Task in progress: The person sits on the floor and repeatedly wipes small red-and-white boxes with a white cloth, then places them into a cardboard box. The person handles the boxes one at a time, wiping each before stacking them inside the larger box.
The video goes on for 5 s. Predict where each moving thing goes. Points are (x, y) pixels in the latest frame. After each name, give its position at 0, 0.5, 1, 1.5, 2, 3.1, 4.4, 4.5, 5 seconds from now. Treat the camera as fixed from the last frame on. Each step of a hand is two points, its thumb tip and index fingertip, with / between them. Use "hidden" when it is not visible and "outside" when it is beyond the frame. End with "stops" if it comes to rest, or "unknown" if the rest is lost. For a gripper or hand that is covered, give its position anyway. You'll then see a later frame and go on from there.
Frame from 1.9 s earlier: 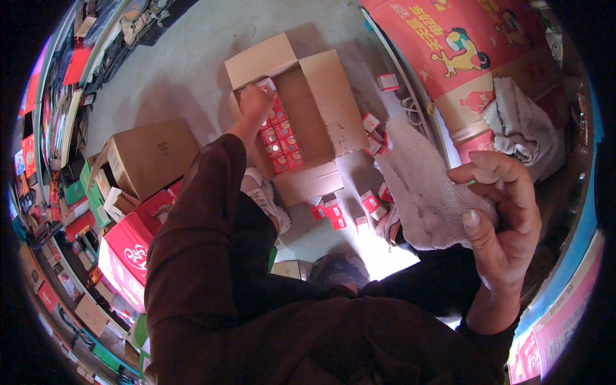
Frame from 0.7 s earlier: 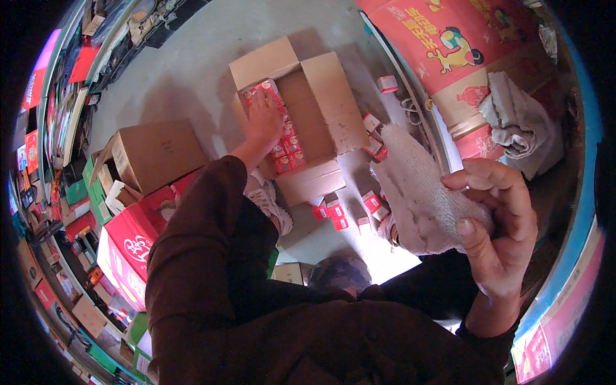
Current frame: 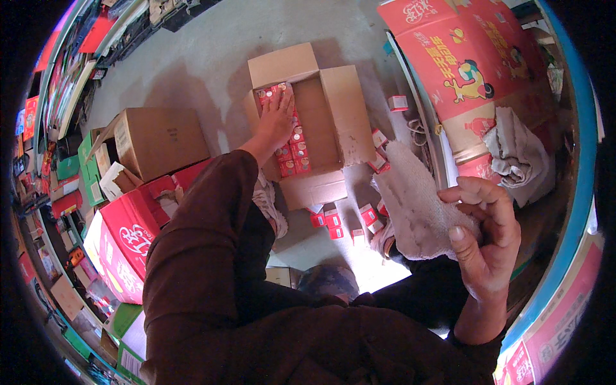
white cloth: (420, 205) (421, 199) (418, 214) (414, 215) (419, 215) (413, 218) (416, 224) (417, 226) (443, 240)
left hand: (294, 121)/(290, 94) (296, 123)/(294, 95) (287, 133)/(297, 110) (286, 128)/(295, 113) (283, 132)/(294, 108) (284, 133)/(296, 127) (290, 157)/(298, 151) (293, 158)/(301, 153) (289, 118)/(306, 105)
right hand: (448, 228)/(463, 181) (446, 224)/(463, 175) (446, 244)/(465, 193) (440, 243)/(461, 192) (444, 246)/(463, 192) (441, 246)/(462, 187) (447, 253)/(465, 196) (446, 256)/(465, 200) (478, 226)/(488, 195)

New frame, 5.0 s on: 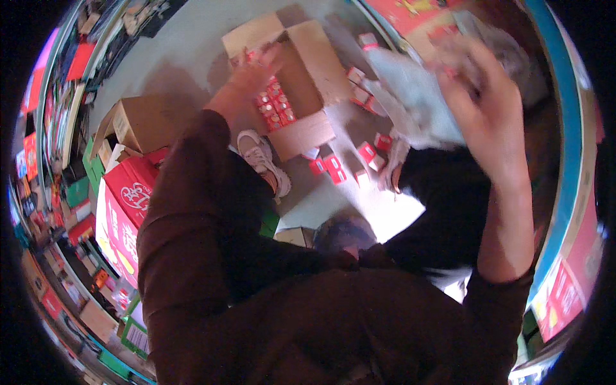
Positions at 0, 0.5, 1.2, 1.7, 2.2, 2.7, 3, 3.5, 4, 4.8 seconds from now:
white cloth: (416, 98) (434, 90) (461, 107) (387, 151) (370, 147) (411, 122) (421, 111) (463, 103) (458, 98) (475, 92)
small red-and-white box: (367, 152) (367, 152) (367, 152) (367, 152) (367, 152) (367, 152) (367, 152) (367, 152) (368, 152) (373, 138)
left hand: (267, 75)/(280, 60) (339, 52)/(365, 3) (202, 106)/(196, 83) (374, 128)/(371, 122) (354, 114)/(353, 114) (348, 118)/(344, 119) (355, 157)/(346, 146) (356, 151)/(359, 135) (364, 158)/(361, 142) (366, 143)/(364, 126)
right hand: (443, 70)/(439, 41) (454, 36)/(445, 19) (497, 65)/(476, 49) (394, 133)/(377, 101) (368, 145)/(354, 105) (433, 88)/(426, 52) (474, 55)/(451, 31) (509, 59)/(472, 42) (506, 52)/(469, 35) (526, 54)/(495, 30)

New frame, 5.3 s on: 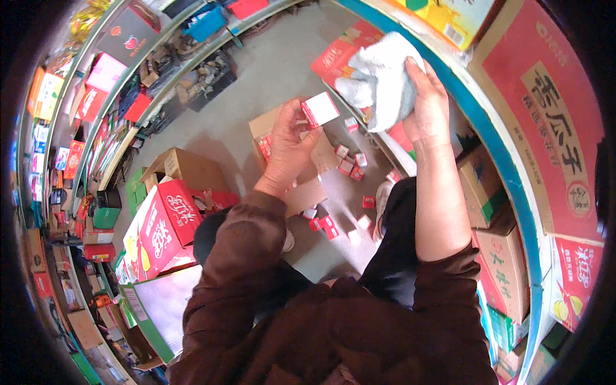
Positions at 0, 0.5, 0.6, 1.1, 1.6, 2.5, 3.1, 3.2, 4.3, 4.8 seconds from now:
white cloth: (382, 79) (337, 104) (333, 105) (335, 86) (323, 87) (325, 90) (339, 89) (336, 90) (331, 89) (329, 92)
small red-and-white box: (320, 110) (304, 107) (301, 108) (297, 100) (286, 100) (293, 105) (293, 96) (293, 99) (297, 102) (297, 105)
left hand: (318, 131)/(311, 104) (317, 126)/(313, 91) (315, 126)/(311, 91) (309, 125)/(305, 86) (310, 117)/(293, 93) (309, 127)/(301, 92) (312, 122)/(296, 83) (305, 116)/(293, 85) (311, 129)/(300, 82) (310, 128)/(302, 89)
right hand: (409, 60)/(402, 50) (328, 111)/(336, 77) (322, 111)/(331, 77) (325, 82)/(337, 68) (320, 88)/(335, 66) (312, 93)/(322, 72) (327, 82)/(339, 66) (323, 86)/(334, 67) (316, 90)/(331, 73) (315, 93)/(329, 79)

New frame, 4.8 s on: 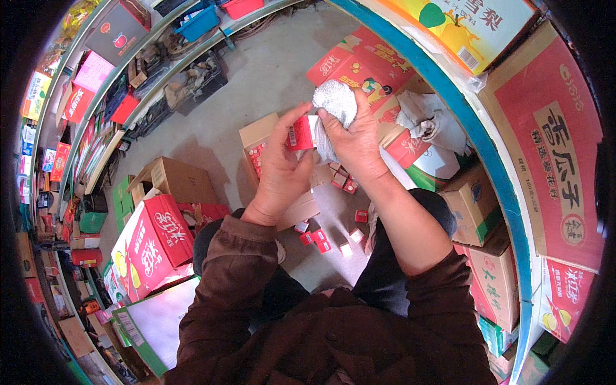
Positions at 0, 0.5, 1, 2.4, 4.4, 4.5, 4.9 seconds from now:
white cloth: (333, 112) (345, 115) (346, 115) (347, 108) (322, 121) (320, 121) (325, 117)
left hand: (311, 152)/(305, 109) (312, 144)/(302, 104) (306, 136)/(281, 99) (287, 122)/(302, 108) (315, 145)/(301, 110) (313, 145)/(300, 110) (311, 154)/(304, 117)
right hand: (318, 112)/(334, 97) (329, 112)/(342, 93) (334, 109)/(341, 88) (335, 105)/(346, 80) (308, 124)/(318, 102) (306, 128)/(317, 101) (308, 123)/(318, 101)

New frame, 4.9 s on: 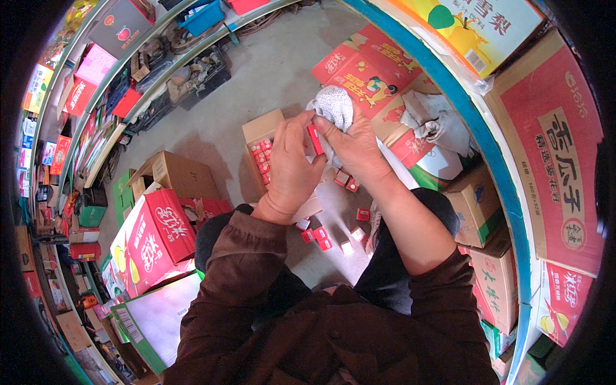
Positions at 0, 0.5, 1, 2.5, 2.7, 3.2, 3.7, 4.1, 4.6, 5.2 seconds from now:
white cloth: (332, 115) (357, 110) (362, 107) (377, 123) (371, 140) (352, 162) (356, 157) (370, 161) (367, 160) (351, 154)
small red-and-white box: (315, 139) (306, 123) (297, 120) (320, 122) (314, 125) (318, 125) (291, 125) (291, 153) (295, 175) (295, 179)
left hand: (317, 150)/(311, 113) (311, 126)/(301, 106) (273, 113)/(299, 110) (315, 139)/(307, 102) (313, 142)/(301, 102) (315, 139)/(307, 106) (280, 121)/(283, 110) (280, 150)/(277, 145) (293, 182)/(292, 176) (296, 190)/(296, 187)
right hand: (315, 120)/(325, 98) (347, 100)/(353, 87) (360, 94)/(367, 81) (410, 82)/(378, 91) (377, 102)/(361, 101) (335, 125)/(329, 116) (340, 118)/(339, 111) (356, 123)/(355, 122) (359, 133)/(354, 130) (345, 131)/(345, 128)

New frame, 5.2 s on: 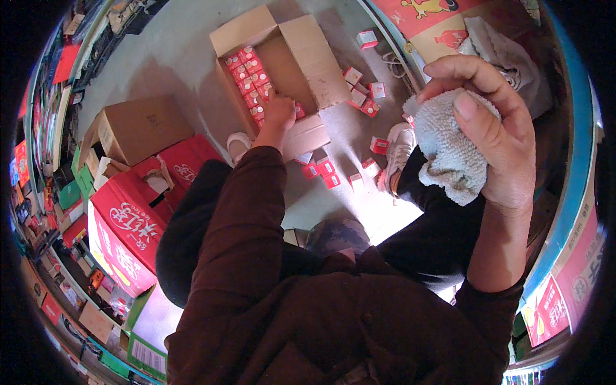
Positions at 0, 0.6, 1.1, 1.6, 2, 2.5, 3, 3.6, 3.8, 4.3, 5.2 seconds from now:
white cloth: (452, 142) (449, 148) (456, 157) (484, 176) (495, 183) (510, 178) (539, 107) (438, 74) (445, 40) (509, 78) (496, 40)
small red-and-white box: (297, 111) (297, 110) (311, 121) (330, 136) (330, 136) (330, 136) hidden hidden hidden hidden hidden
small red-and-white box: (325, 167) (325, 167) (325, 167) (325, 167) (326, 166) (345, 162) (461, 137) (424, 157) (434, 139) (467, 162) (440, 100)
left hand: (291, 108)/(290, 103) (289, 105)/(296, 100) (300, 99)/(302, 90) (331, 166)/(326, 154) (320, 163)/(317, 157) (338, 167)/(337, 152) (410, 137)/(429, 88) (399, 156)/(406, 99) (411, 137)/(408, 69) (385, 112)/(420, 40) (312, 67)/(394, 55)
right hand: (462, 99)/(431, 67) (460, 104)/(430, 68) (474, 98)/(439, 75) (529, 100)/(490, 79) (534, 139)/(510, 103) (570, 117)/(536, 100) (582, 103)/(557, 61) (423, 82)/(442, 24) (449, 27)/outside (514, 109)/outside (495, 25)/outside

